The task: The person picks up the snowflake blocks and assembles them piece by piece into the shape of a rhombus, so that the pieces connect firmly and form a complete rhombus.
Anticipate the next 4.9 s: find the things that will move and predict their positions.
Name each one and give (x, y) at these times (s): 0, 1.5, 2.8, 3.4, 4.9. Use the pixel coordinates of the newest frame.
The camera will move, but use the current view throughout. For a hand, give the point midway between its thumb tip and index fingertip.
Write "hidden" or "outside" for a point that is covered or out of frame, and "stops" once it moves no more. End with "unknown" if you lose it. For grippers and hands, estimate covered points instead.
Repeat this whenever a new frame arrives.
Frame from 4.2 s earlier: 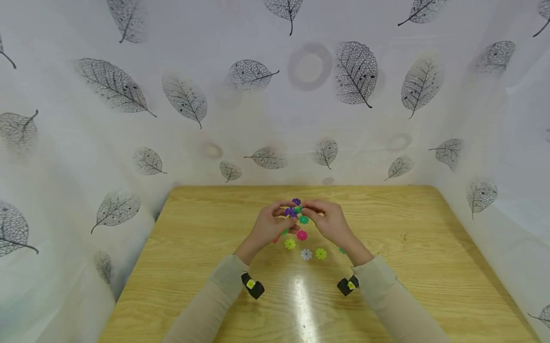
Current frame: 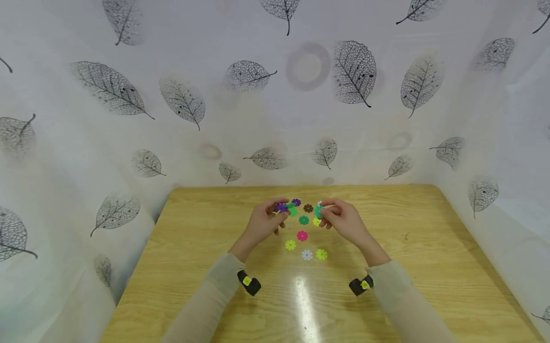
multicolored snowflake block chain: (280, 212) (286, 215) (283, 222) (280, 225) (270, 218)
green snowflake block: (319, 212) (304, 208) (300, 212) (298, 214) (289, 205)
left hand: (288, 208) (294, 213) (296, 217) (297, 215) (287, 206)
right hand: (320, 209) (306, 206) (302, 210) (303, 212) (320, 254)

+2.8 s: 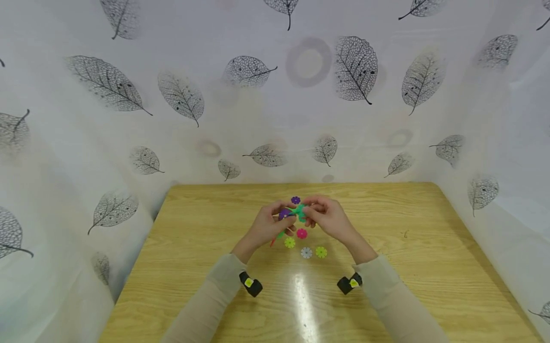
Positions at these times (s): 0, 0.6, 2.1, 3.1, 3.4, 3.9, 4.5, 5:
multicolored snowflake block chain: (283, 220) (279, 223) (270, 216) (270, 217) (270, 217) (271, 218) stops
green snowflake block: (300, 211) (297, 212) (289, 203) (289, 204) (289, 204) (291, 206) (293, 208) (296, 210)
yellow snowflake block: (321, 252) (321, 252) (321, 250) (320, 243) (318, 232) (316, 219) (309, 211) (306, 208)
left hand: (296, 215) (296, 213) (287, 204) (287, 205) (287, 205) (288, 207) (291, 209) (294, 211)
right hand: (302, 208) (303, 210) (320, 252) (320, 243) (319, 232) (316, 221) (310, 211) (307, 208)

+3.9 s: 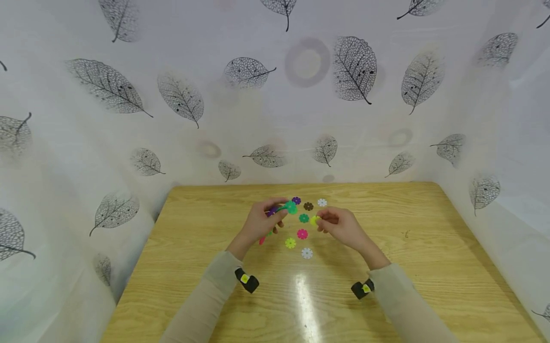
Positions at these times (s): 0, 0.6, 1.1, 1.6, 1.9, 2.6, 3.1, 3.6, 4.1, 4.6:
multicolored snowflake block chain: (271, 218) (273, 219) (275, 220) (276, 221) (277, 222) (278, 224) (278, 226) (276, 229) stops
yellow snowflake block: (315, 219) (309, 211) (306, 208) (306, 209) (305, 210) (306, 210) (304, 212) (301, 213) (298, 213) (296, 212)
left hand: (288, 207) (290, 210) (294, 212) (296, 213) (297, 214) (297, 216) (296, 216) (297, 216) (294, 215) (292, 215)
right hand: (316, 222) (310, 211) (307, 209) (306, 210) (305, 211) (307, 210) (307, 211) (304, 213) (304, 212) (313, 215)

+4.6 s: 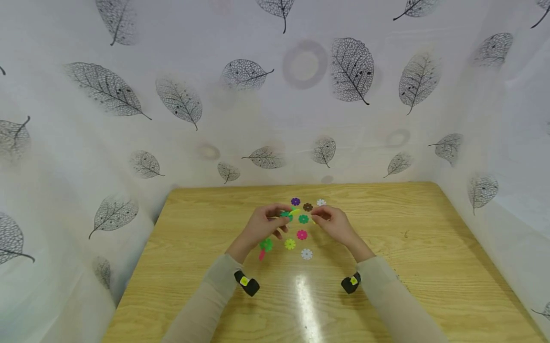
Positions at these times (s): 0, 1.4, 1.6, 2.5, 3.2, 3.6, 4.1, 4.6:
yellow snowflake block: hidden (317, 221) (318, 221) (319, 223) (318, 217) (313, 211) (308, 210) (305, 209)
right hand: (312, 216) (316, 221) (317, 221) (321, 221) (320, 213) (315, 209) (310, 207) (307, 206)

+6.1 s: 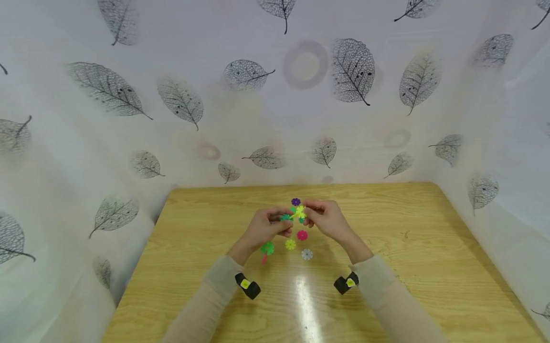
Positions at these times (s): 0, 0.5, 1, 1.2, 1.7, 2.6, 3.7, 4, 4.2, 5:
multicolored snowflake block chain: (273, 234) (274, 235) (274, 235) (274, 236) (274, 238) (281, 245) (285, 244) (288, 243) stops
green snowflake block: (284, 218) (285, 218) (286, 219) (286, 219) (285, 219) (290, 232) stops
yellow snowflake block: (300, 212) (301, 212) (301, 211) (300, 211) (298, 212) (296, 215) (290, 209) (287, 208) stops
right hand: (302, 209) (303, 208) (303, 206) (302, 206) (300, 208) (299, 208) (303, 212) (305, 217) (307, 220) (306, 223)

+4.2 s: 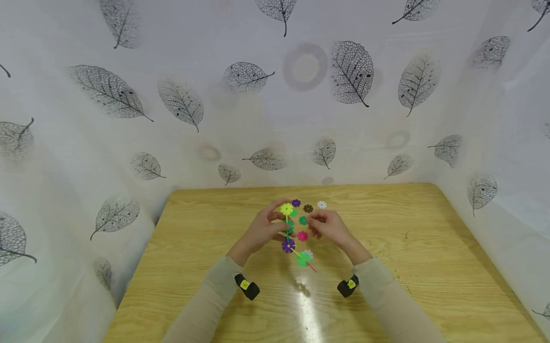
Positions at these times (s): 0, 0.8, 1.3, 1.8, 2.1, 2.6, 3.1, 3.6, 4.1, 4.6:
green snowflake block: (303, 220) (303, 220) (303, 220) (305, 223) (306, 223) (303, 213) (297, 214) (293, 214) stops
right hand: (307, 221) (306, 223) (303, 220) (305, 225) (306, 224) (306, 216) (300, 218) (295, 218) stops

